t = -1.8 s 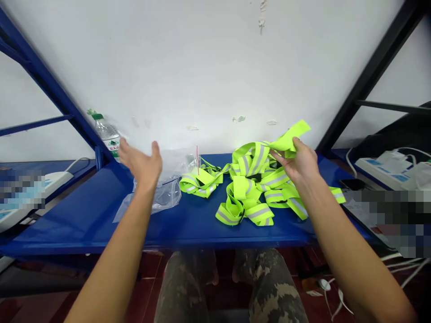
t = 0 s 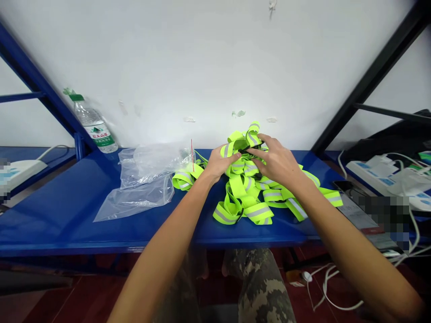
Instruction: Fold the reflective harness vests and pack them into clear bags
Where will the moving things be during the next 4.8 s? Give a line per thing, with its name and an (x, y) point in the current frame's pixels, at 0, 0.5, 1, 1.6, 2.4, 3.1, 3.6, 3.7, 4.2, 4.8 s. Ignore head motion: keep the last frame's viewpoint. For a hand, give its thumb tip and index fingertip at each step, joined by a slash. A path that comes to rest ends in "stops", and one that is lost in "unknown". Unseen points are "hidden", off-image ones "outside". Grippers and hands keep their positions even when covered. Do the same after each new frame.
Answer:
neon reflective harness vest: (242, 145) (242, 149) (240, 149) (243, 155) (248, 164) (251, 159) (255, 159) (255, 158) (247, 159) (242, 159)
neon reflective harness vest: (187, 176) (187, 176) (187, 176) (187, 176) (187, 176) (216, 158) (228, 153) stops
neon reflective harness vest: (268, 196) (268, 196) (268, 196) (268, 196) (287, 185) (289, 175) (296, 179) stops
clear zip bag: (137, 197) (137, 197) (137, 197) (137, 197) (137, 197) (137, 197) (137, 197) (137, 197) (134, 202) (143, 139)
clear zip bag: (153, 163) (153, 163) (153, 163) (153, 163) (153, 163) (153, 163) (153, 163) (153, 163) (156, 168) (143, 164)
left hand: (246, 154)/(239, 148) (245, 157)/(238, 138) (246, 153)/(232, 139) (239, 151)/(235, 144) (244, 160)/(225, 149) (244, 161)/(231, 151) (193, 182)/(201, 153) (179, 177)/(188, 152) (169, 210)/(165, 167) (161, 152)/(155, 132)
right hand: (255, 159)/(248, 151) (257, 154)/(247, 153) (259, 154)/(251, 148) (256, 161)/(255, 160) (258, 196)/(271, 169) (269, 172)/(270, 163) (267, 168)/(264, 158) (240, 176)/(235, 163) (220, 177)/(214, 164) (218, 180)/(215, 166)

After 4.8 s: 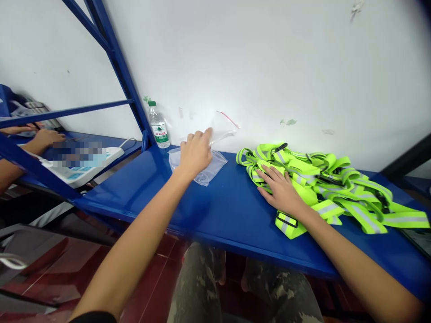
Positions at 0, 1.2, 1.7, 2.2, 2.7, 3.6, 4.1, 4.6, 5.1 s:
neon reflective harness vest: (293, 169) (316, 173) (312, 162) (310, 161) (310, 161) (300, 162) (282, 161) (276, 159) (292, 141)
neon reflective harness vest: (347, 197) (347, 197) (347, 197) (347, 197) (371, 200) (390, 205) stops
clear zip bag: (205, 139) (215, 183) (205, 181) stops
left hand: (212, 151)/(209, 134) (244, 182)/(249, 158) (252, 173)/(245, 161) (270, 174)/(267, 166) (272, 175)/(268, 168) (282, 168)/(274, 154) (248, 148)/(236, 144) (258, 151)/(245, 149) (305, 141)/(281, 118)
right hand: (260, 187)/(256, 171) (275, 204)/(275, 186) (293, 178)/(287, 172) (294, 177)/(293, 181) (350, 183)/(346, 172) (286, 175)/(279, 169) (309, 162)/(319, 152) (286, 158)/(286, 149) (304, 133)/(297, 120)

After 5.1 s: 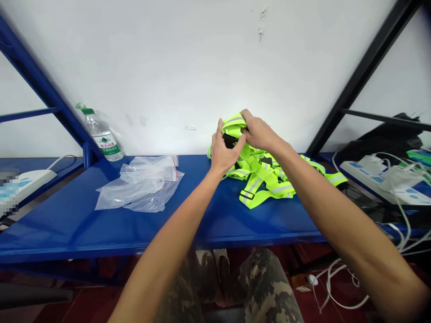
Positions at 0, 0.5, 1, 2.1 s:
neon reflective harness vest: (236, 139) (220, 139) (214, 149) (226, 148)
left hand: (243, 138)/(224, 121) (196, 125)/(198, 128) (190, 132)/(188, 133) (222, 127)/(218, 132)
right hand: (244, 131)/(237, 121) (249, 136)/(245, 126) (234, 164)/(236, 152) (228, 145)/(225, 125)

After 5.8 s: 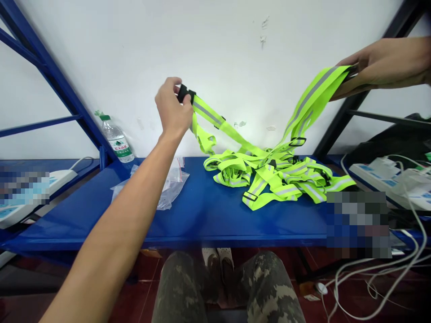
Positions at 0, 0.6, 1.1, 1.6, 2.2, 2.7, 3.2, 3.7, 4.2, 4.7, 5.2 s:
neon reflective harness vest: (253, 144) (246, 137) (243, 133) (242, 166) (236, 193) (244, 181) (236, 164) (232, 176) stops
left hand: (194, 95)/(186, 87) (137, 55)/(138, 54) (112, 27)/(116, 26) (208, 85)/(196, 91) (237, 168)/(233, 165) (244, 155)/(243, 150) (201, 128)/(189, 109) (216, 168)/(223, 153) (215, 169)/(217, 150) stops

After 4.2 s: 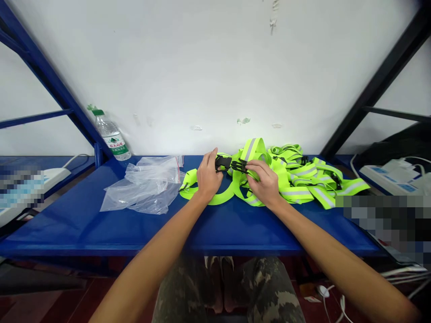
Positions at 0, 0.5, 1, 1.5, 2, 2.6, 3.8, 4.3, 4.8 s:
neon reflective harness vest: (232, 179) (232, 180) (233, 181) (234, 181) (235, 181) (234, 182) (236, 184) (238, 171) (247, 156)
left hand: (215, 170)/(218, 149) (215, 171)/(219, 148) (214, 171)/(218, 149) (215, 172)/(223, 149) (216, 173)/(223, 150) (219, 172)/(226, 151) (235, 181)/(243, 159) (220, 146)/(215, 142) (207, 126)/(191, 126)
right hand: (247, 173)/(243, 171) (244, 169)/(243, 167) (247, 172)/(246, 174) (245, 169)/(247, 169) (246, 169)/(247, 170) (245, 170)/(246, 170) (245, 171)/(247, 168) (269, 151)/(269, 148) (306, 115)/(311, 111)

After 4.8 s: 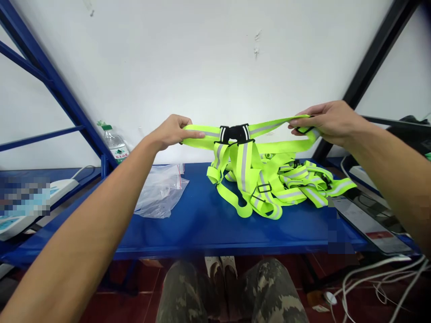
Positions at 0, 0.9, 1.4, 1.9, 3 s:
neon reflective harness vest: (241, 161) (235, 162) (232, 184) (237, 186) (226, 80)
left hand: (205, 137)/(192, 137) (182, 129)/(179, 123) (189, 164)/(203, 160) (220, 190)/(221, 173) (194, 64)/(191, 76)
right hand: (289, 124)/(293, 121) (301, 120)/(287, 115) (286, 173)/(284, 174) (264, 193)/(260, 177) (252, 91)/(259, 103)

